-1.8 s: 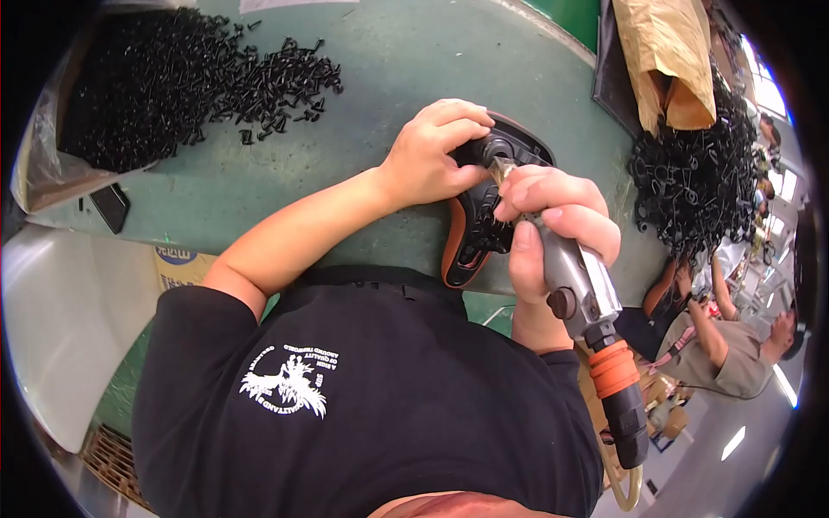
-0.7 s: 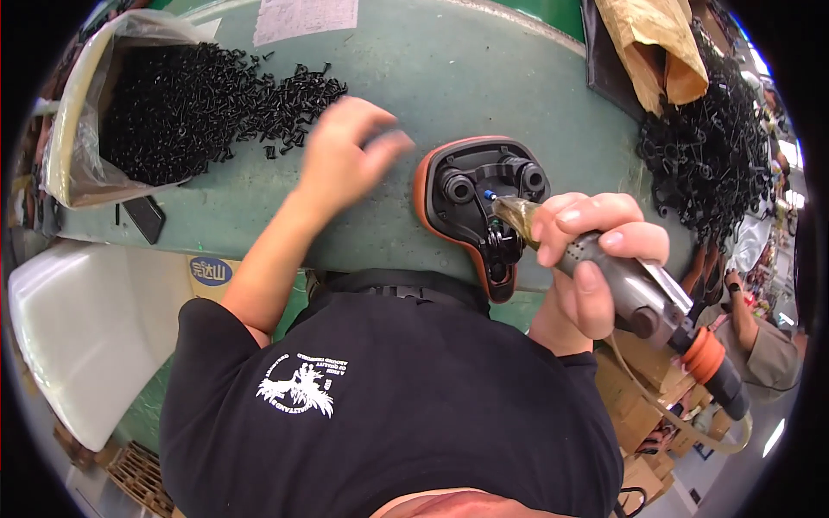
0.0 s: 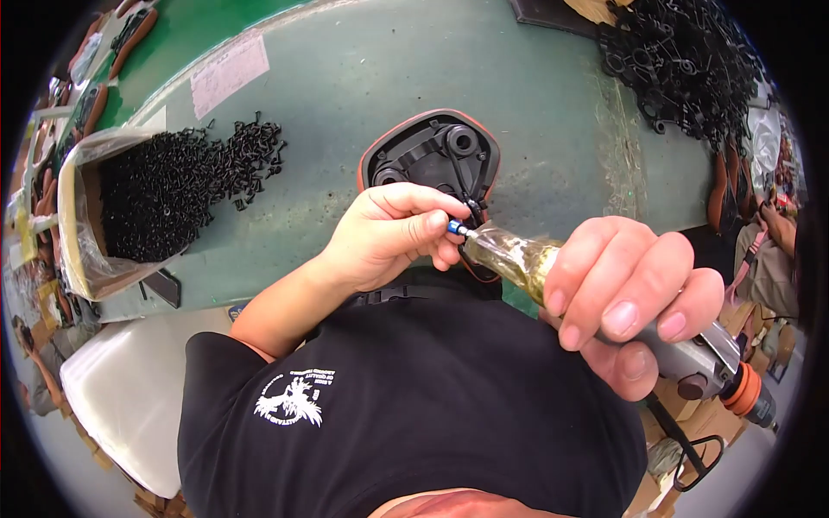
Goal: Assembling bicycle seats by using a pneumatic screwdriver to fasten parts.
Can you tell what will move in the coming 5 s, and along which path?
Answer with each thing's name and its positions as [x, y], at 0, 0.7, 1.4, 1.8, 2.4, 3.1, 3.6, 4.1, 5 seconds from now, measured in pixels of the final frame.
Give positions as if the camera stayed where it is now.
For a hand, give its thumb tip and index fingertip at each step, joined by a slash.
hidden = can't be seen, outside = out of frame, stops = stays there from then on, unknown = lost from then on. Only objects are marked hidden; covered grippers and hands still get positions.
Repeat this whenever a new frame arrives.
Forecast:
silver pneumatic screwdriver with orange collar: [661, 337] [672, 315] [607, 197] [579, 203] [622, 250] [549, 138] [486, 133] [488, 121] [467, 104]
brown and black bicycle seat: [434, 175] [456, 187] [436, 192] [428, 193] [414, 180] [159, 4] stops
left hand: [429, 214]/[458, 205] [441, 166]/[459, 107] [450, 173]/[456, 143] [455, 175]/[455, 143] [424, 157]/[438, 122] [257, 161]/[238, 150] [294, 132]/[276, 119] [287, 131]/[270, 122] [278, 132]/[268, 125]
right hand: [618, 363]/[665, 334] [603, 285]/[659, 262] [512, 160]/[538, 128] [491, 166]/[519, 137] [534, 207]/[578, 182] [497, 134]/[506, 109] [432, 138]/[434, 113] [438, 128]/[443, 104] [417, 119]/[420, 95]

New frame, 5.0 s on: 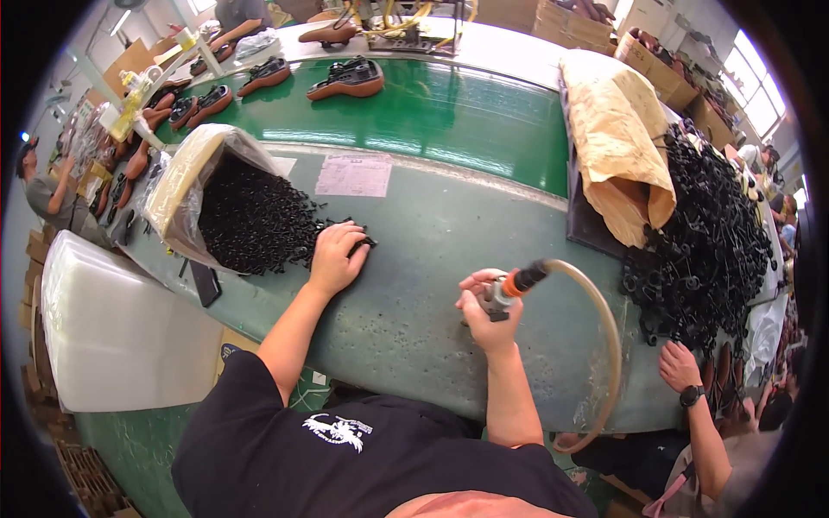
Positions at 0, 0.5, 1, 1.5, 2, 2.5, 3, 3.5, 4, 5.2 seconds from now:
silver pneumatic screwdriver with orange collar: [501, 295] [525, 328] [547, 405] [541, 398] [554, 389] [553, 400] [586, 423] [611, 406] [539, 378] [455, 369]
brown and black bicycle seat: hidden hidden hidden [710, 397] [710, 397] [710, 397] [710, 397] [710, 397] [528, 338] [447, 327]
left hand: [364, 248]/[360, 238] [368, 249]/[365, 249] [429, 332]/[441, 334] [422, 339]/[437, 341] [422, 314]/[424, 305] [424, 316]/[425, 307] [425, 316]/[428, 307] [416, 317]/[419, 309] [431, 316]/[440, 290] [445, 326]/[440, 301]
right hand: [465, 294]/[474, 277] [486, 309]/[500, 295] [498, 382]/[526, 369] [488, 376]/[515, 365] [514, 365]/[542, 351] [514, 375]/[541, 356] [560, 398]/[577, 387] [590, 390]/[597, 387] [505, 391]/[512, 378] [429, 348]/[448, 329]

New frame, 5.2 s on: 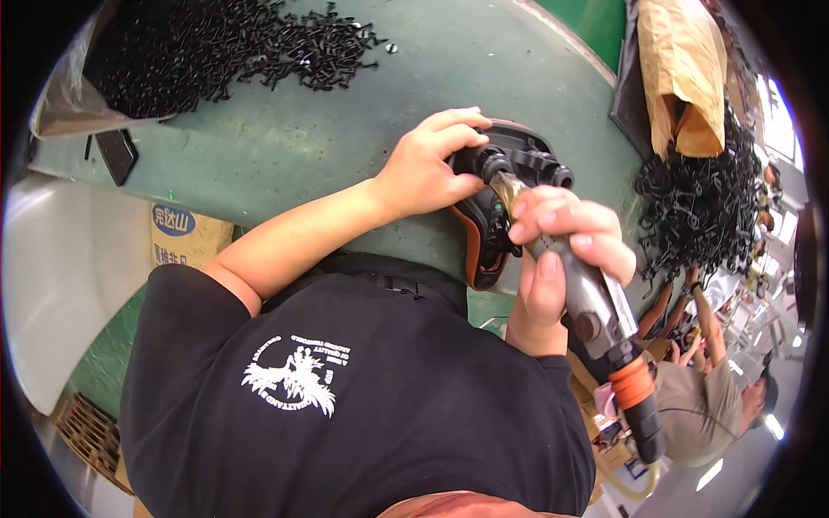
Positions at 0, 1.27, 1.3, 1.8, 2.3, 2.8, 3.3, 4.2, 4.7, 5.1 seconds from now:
silver pneumatic screwdriver with orange collar: [592, 311] [653, 378] [656, 389] [658, 395] [659, 344] [655, 304] [641, 271] [612, 288] [530, 253] [648, 349]
brown and black bicycle seat: [503, 192] [496, 201] [496, 201] [496, 201] [508, 218] [507, 214] [503, 212] hidden hidden hidden
brown and black bicycle seat: hidden hidden hidden hidden [637, 245] [637, 245] [637, 245] [617, 248] [495, 184] [522, 198]
left hand: [476, 178]/[479, 145] [440, 74]/[435, 74] [464, 92]/[460, 97] [522, 257]/[536, 258] [498, 183]/[536, 165] [508, 201]/[522, 176] [509, 198]/[527, 183] [337, 71]/[332, 53] [352, 74]/[355, 64] [420, 120]/[425, 112]
right hand: [537, 255]/[587, 246] [625, 362]/[663, 353] [629, 376]/[667, 366] [625, 390]/[658, 380] [622, 285]/[665, 293] [601, 246]/[644, 239] [582, 213]/[610, 211] [593, 269]/[599, 268] [500, 277]/[501, 255] [608, 338]/[647, 303]

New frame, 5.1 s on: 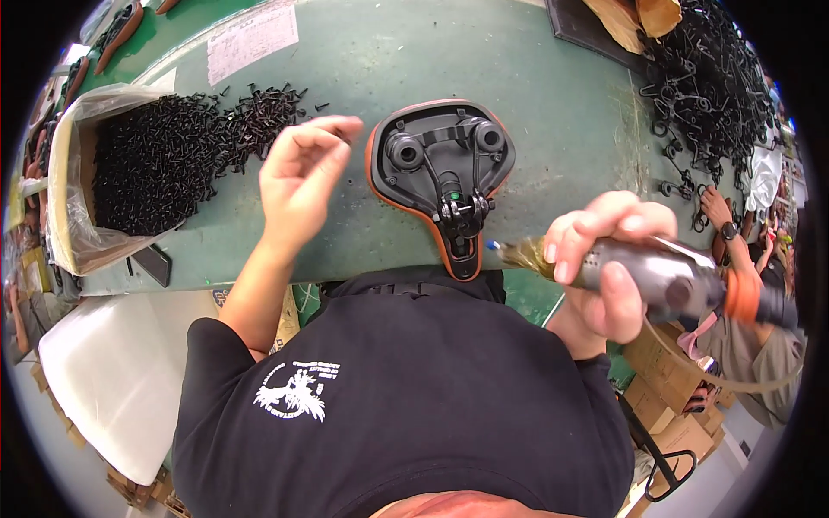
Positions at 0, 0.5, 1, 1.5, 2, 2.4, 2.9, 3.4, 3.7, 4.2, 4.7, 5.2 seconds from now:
silver pneumatic screwdriver with orange collar: [661, 278] [651, 319] [644, 326] [542, 252] [486, 195] [589, 302] [669, 341] [678, 363] [672, 342] [599, 264] [615, 240] [599, 194]
brown and black bicycle seat: [440, 175] [440, 175] [444, 167] [440, 175] [437, 177] [453, 184] [453, 184] [453, 184] [457, 195] [449, 204] stops
left hand: [339, 148]/[338, 139] [413, 233]/[429, 221] [392, 173]/[381, 120] [405, 162]/[387, 127] [417, 167]/[404, 139] [380, 171]/[370, 148] [368, 112]/[361, 115] [463, 227]/[483, 223] [443, 160]/[474, 109] [470, 175]/[472, 144] stops
right hand: [601, 282]/[637, 218] [578, 320]/[632, 276] [549, 281]/[616, 259] [442, 204]/[469, 176] [396, 167]/[400, 154] [502, 266]/[543, 229] [621, 322]/[678, 305] [614, 354]/[667, 338] [606, 288]/[662, 278] [515, 197]/[552, 185] [522, 198]/[561, 173] [501, 160]/[521, 142]

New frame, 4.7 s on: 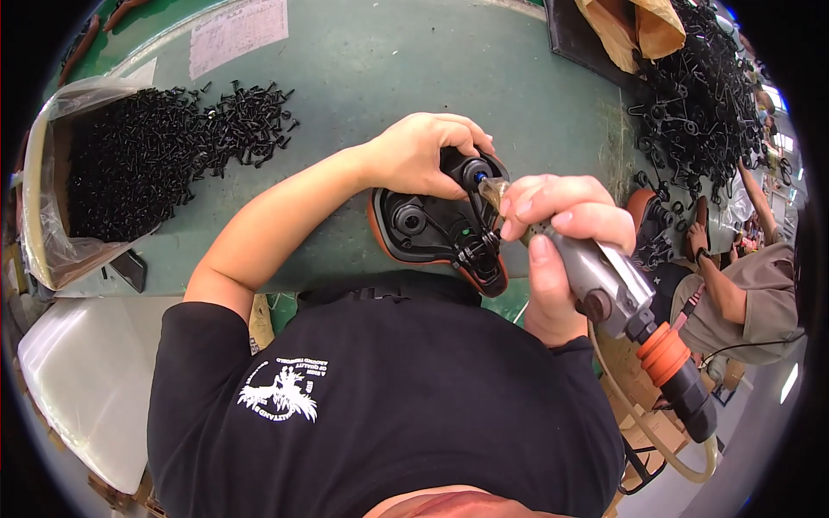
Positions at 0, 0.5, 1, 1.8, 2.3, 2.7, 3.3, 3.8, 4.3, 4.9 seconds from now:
silver pneumatic screwdriver with orange collar: [606, 285] [593, 234] [649, 279] [529, 262] [649, 375] [647, 377] [599, 288] [539, 229] [612, 345] [656, 384]
brown and black bicycle seat: [438, 218] [443, 223] outside outside stops
brown and black bicycle seat: [648, 223] [648, 223] [648, 223] [514, 184] [469, 168] [469, 168] [467, 178] [458, 178] [454, 191] [454, 191]
left hand: [459, 190]/[464, 161] [457, 187]/[465, 159] outside [302, 118]/[296, 116] [426, 241]/[449, 229] [435, 239]/[456, 236] [430, 163]/[427, 124] [434, 169]/[428, 137] [315, 112]/[300, 92] [454, 237]/[482, 227]
right hand: [522, 235]/[565, 220] [501, 189]/[526, 178] [632, 252]/[640, 250] [496, 279]/[503, 257] [625, 378]/[664, 352] [585, 370]/[630, 354] [509, 230]/[553, 217] [446, 181]/[464, 176] [553, 318]/[605, 300] [616, 388]/[656, 374]

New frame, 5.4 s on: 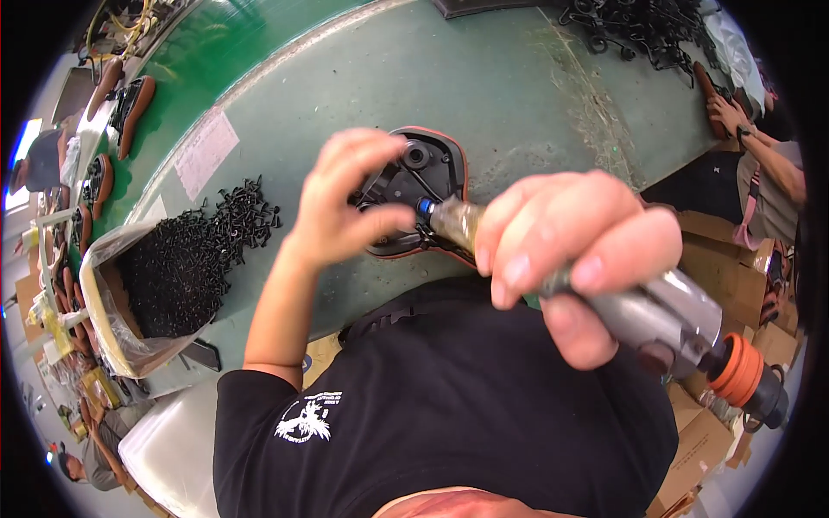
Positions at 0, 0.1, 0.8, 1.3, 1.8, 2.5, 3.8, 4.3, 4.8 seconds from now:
silver pneumatic screwdriver with orange collar: [641, 317] [647, 283] [515, 217] [510, 186] [602, 200] [607, 120] [502, 323] [496, 280] [360, 229]
brown and black bicycle seat: [414, 194] [421, 201] [419, 219] [412, 224] [414, 214] [131, 109] [131, 109] [131, 109] hidden
brown and black bicycle seat: [715, 97] [715, 97] [715, 97] [715, 97] [715, 97] [557, 79] [363, 199] [390, 197] [389, 201]
left hand: [412, 211]/[402, 150] [400, 175]/[392, 120] [424, 189]/[412, 166] [429, 192]/[417, 165] [407, 186]/[409, 153] [287, 230]/[273, 228] [374, 260]/[376, 249] [361, 203]/[325, 166] [366, 198]/[325, 175]
right hand: [542, 308]/[595, 277] [548, 261]/[590, 216] [427, 208]/[435, 175] [426, 187]/[431, 162] [510, 184]/[529, 132] [577, 116]/[576, 99] [435, 334]/[454, 291] [411, 263]/[406, 227] [324, 233]/[312, 195]

